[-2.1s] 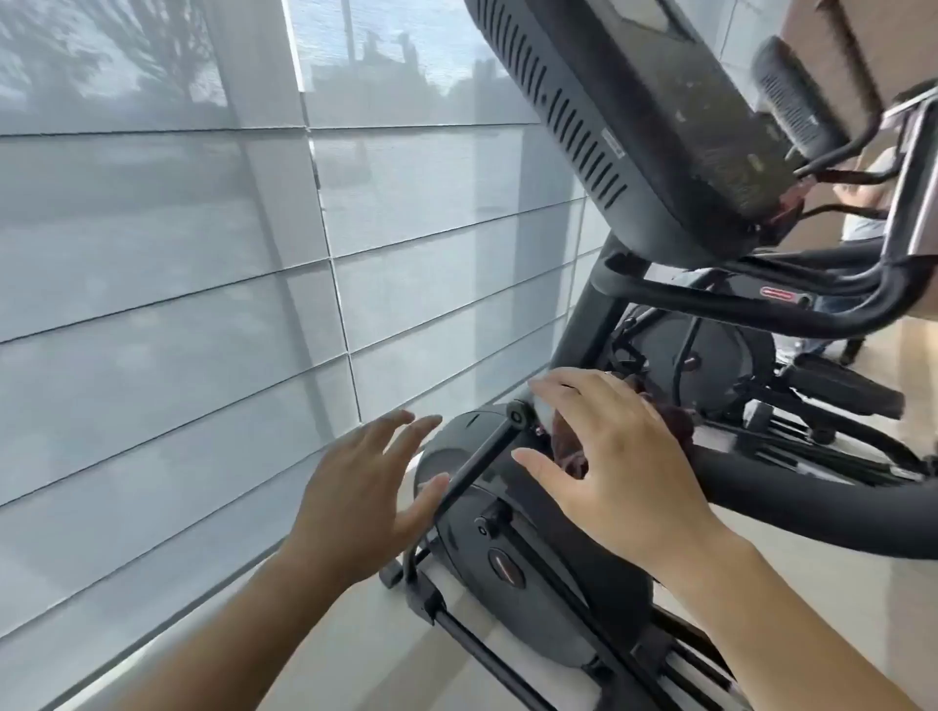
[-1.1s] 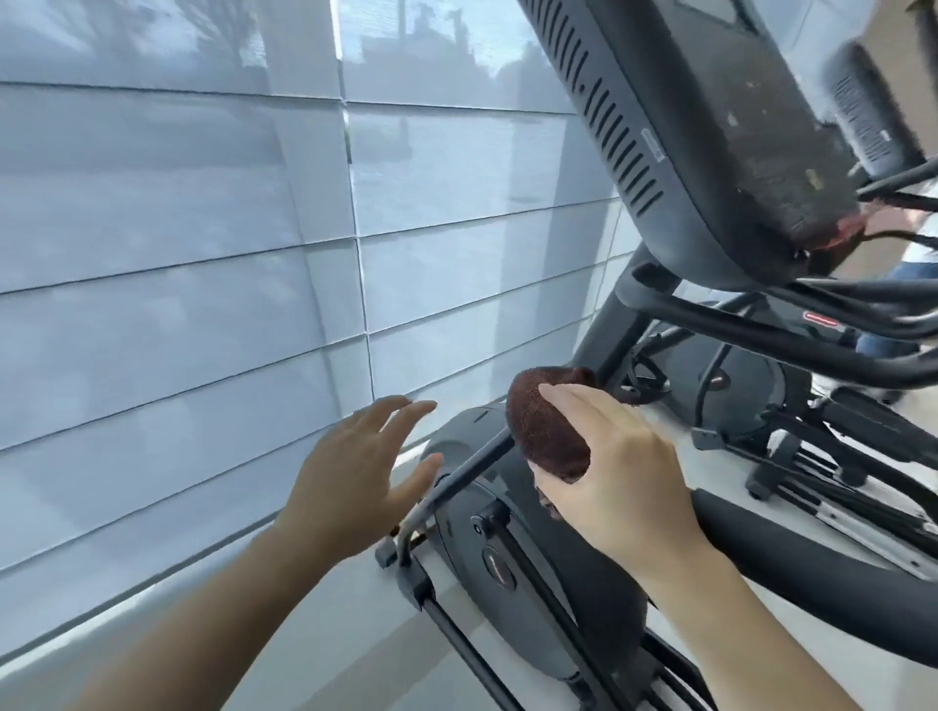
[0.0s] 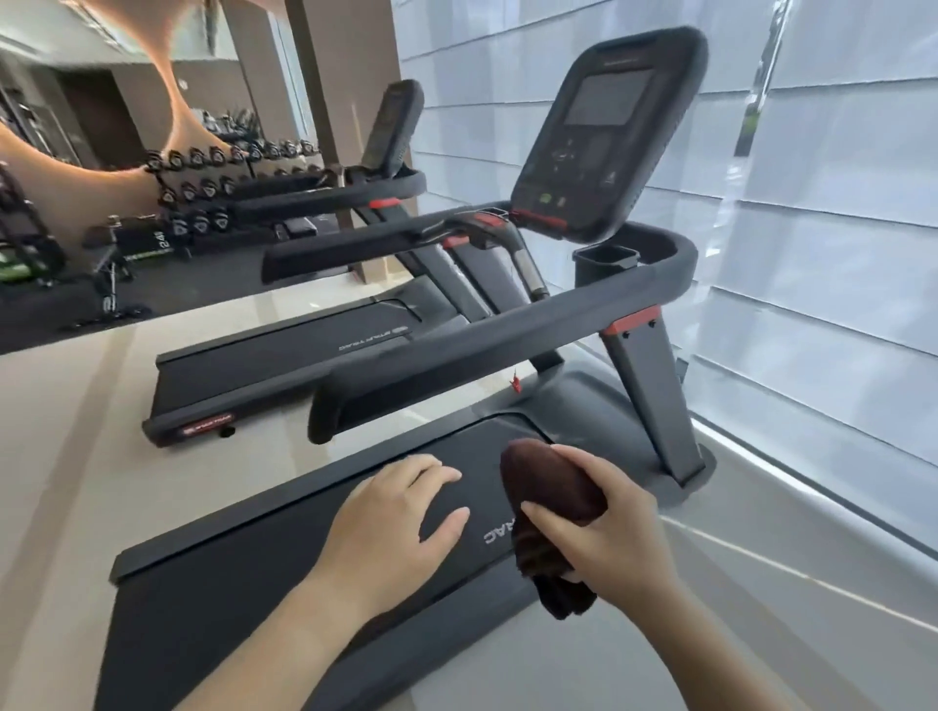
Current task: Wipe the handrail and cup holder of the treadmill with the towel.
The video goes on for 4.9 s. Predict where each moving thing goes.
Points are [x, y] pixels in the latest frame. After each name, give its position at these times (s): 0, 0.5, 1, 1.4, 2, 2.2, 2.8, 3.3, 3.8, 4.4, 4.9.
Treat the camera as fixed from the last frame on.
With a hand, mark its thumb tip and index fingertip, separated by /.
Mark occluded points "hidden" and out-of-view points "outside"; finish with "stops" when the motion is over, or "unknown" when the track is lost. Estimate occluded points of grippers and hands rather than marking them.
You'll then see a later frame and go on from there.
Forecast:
dark brown towel: [551, 516] [373, 368] [369, 367] [368, 366] [376, 358] [417, 346] [464, 328] [467, 322] [479, 322] [471, 324] [455, 330]
left hand: [463, 505]/[464, 469] [295, 423]/[300, 401] [329, 399]/[327, 367] [334, 405]/[330, 366] [322, 382]/[339, 366] [357, 366]/[370, 353] [402, 335]/[399, 358] [405, 331]/[398, 358] [404, 334]/[396, 358] [404, 332]/[396, 355] [387, 348]/[390, 357]
right hand: [528, 511]/[541, 453] [349, 369]/[370, 319] [352, 383]/[368, 336] [340, 352]/[370, 318] [360, 367]/[371, 334] [406, 345]/[416, 315] [448, 334]/[452, 302] [442, 332]/[453, 322] [459, 322]/[468, 300] [450, 334]/[457, 312] [431, 322]/[450, 302]

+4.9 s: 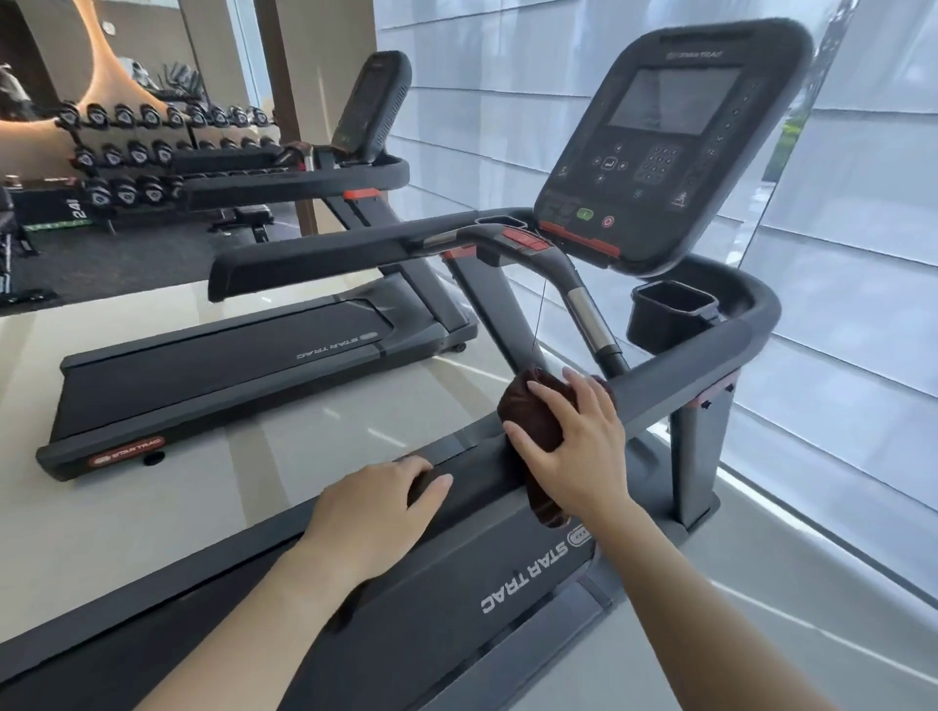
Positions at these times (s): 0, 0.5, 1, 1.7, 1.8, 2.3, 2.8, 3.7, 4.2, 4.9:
dark brown towel: [542, 432] [528, 436] [528, 430] [518, 419] [534, 413] [666, 356] [687, 342] [706, 296] [648, 294] [703, 279]
left hand: [445, 472]/[437, 470] [436, 480]/[436, 462] [451, 437]/[461, 439] [440, 339]/[455, 350] [456, 334]/[470, 343] [605, 296]/[618, 300] [626, 295]/[624, 303] [619, 268]/[619, 277] [597, 255]/[592, 271] [600, 252]/[595, 266]
right hand: [507, 421]/[527, 384] [491, 416]/[525, 384] [490, 422]/[522, 391] [476, 413]/[525, 396] [494, 407]/[541, 391] [632, 351]/[665, 337] [647, 341]/[685, 327] [688, 299]/[719, 284] [626, 312]/[643, 287] [689, 280]/[717, 263]

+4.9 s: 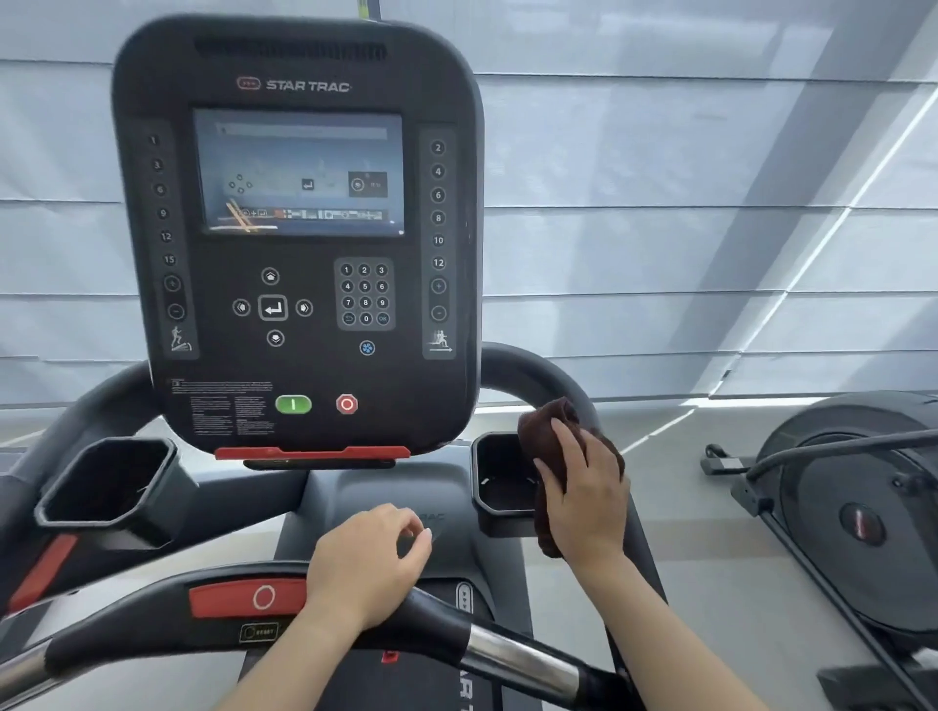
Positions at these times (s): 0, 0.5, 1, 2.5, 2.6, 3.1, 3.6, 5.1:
dark brown towel: [558, 460] [548, 472] [528, 452] [484, 497] [492, 501] [509, 502] [540, 486] [571, 652]
right hand: [542, 467]/[556, 429] [537, 473]/[544, 441] [491, 432]/[492, 406] [465, 526]/[466, 491] [486, 534]/[484, 498] [497, 535]/[499, 495] [536, 502]/[540, 466] [561, 645]/[567, 583]

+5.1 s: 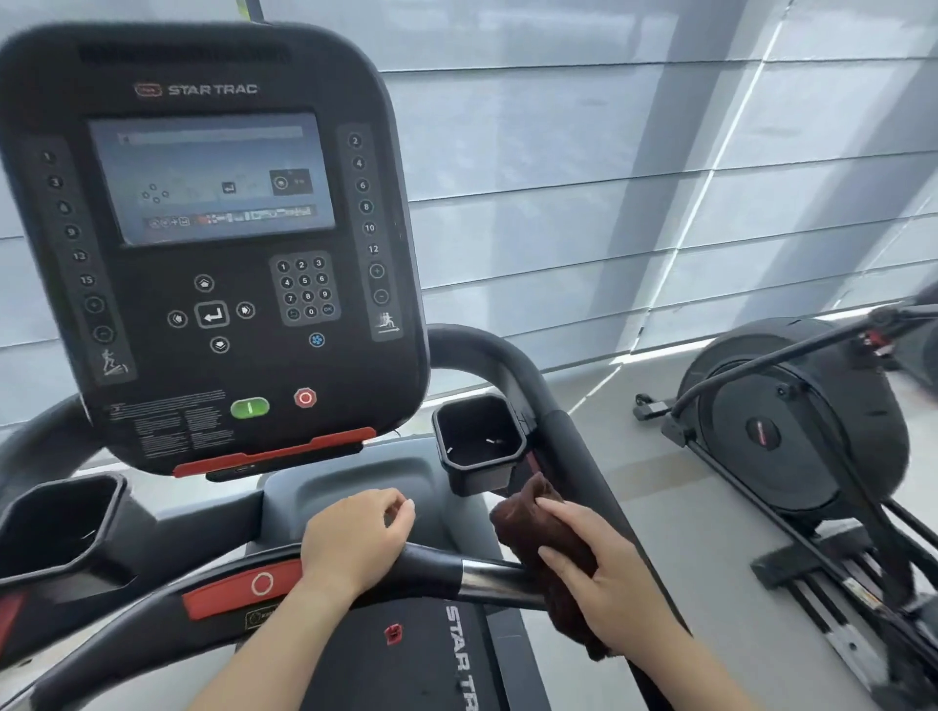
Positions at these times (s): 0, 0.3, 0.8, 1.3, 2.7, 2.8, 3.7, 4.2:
dark brown towel: [550, 554] [499, 563] [504, 575] [527, 581] [458, 582] [424, 575] [332, 574] [70, 668]
left hand: [405, 496]/[402, 514] [405, 508]/[391, 534] [410, 510]/[398, 529] [407, 510]/[402, 523] [317, 522]/[301, 558] [316, 523]/[300, 558] [141, 598]/[156, 591] outside
right hand: [541, 551]/[537, 500] [464, 569]/[489, 520] [481, 569]/[498, 516] [498, 574]/[502, 542] [433, 588]/[444, 529] [393, 585]/[407, 529] [306, 586]/[300, 532] outside/[15, 636]

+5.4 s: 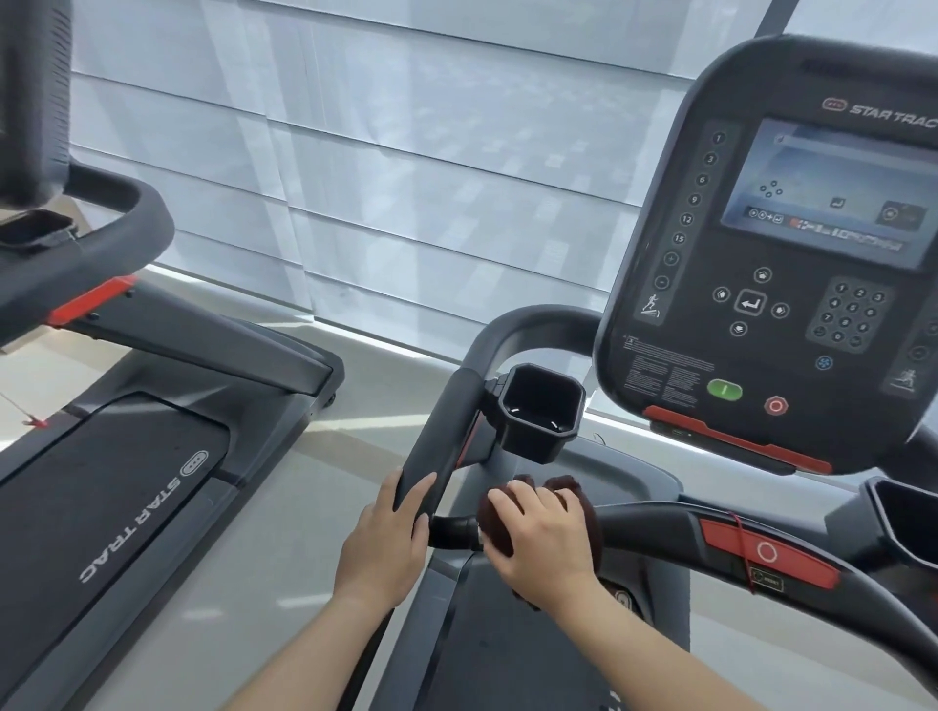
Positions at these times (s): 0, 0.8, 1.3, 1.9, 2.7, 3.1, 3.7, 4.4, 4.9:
dark brown towel: [533, 522] [569, 488] [522, 425] [562, 420] [541, 384] [535, 378] [527, 371] stops
left hand: [421, 513]/[427, 471] [437, 463]/[437, 428] [454, 412]/[449, 382] [470, 399]/[452, 371] [458, 390]/[445, 381] [458, 387]/[447, 389] [458, 386]/[447, 391] [450, 386]/[451, 400] [448, 400]/[440, 409]
right hand: [486, 536]/[495, 506] [556, 448]/[569, 417] [505, 429]/[510, 390] [555, 425]/[547, 388] [525, 357]/[524, 333] [522, 367]/[525, 346] [513, 344]/[515, 333] [520, 350]/[519, 328] [517, 350]/[513, 328]

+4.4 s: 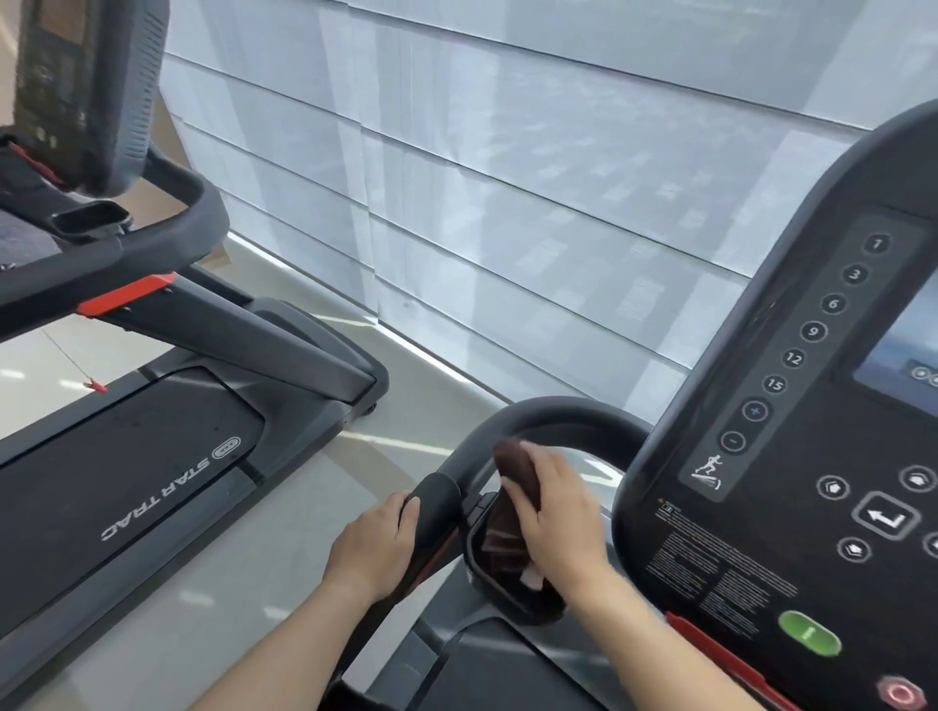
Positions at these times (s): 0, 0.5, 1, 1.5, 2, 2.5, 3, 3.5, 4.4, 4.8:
dark brown towel: [513, 510] [512, 511] [427, 521] [316, 650] outside outside outside outside outside outside
left hand: [412, 496]/[417, 508] [403, 517]/[401, 517] [305, 620]/[314, 623] outside outside outside outside outside outside outside
right hand: [506, 478]/[516, 445] [500, 479]/[507, 442] [373, 516]/[379, 488] [264, 628]/[280, 584] outside/[109, 661] outside outside outside outside outside

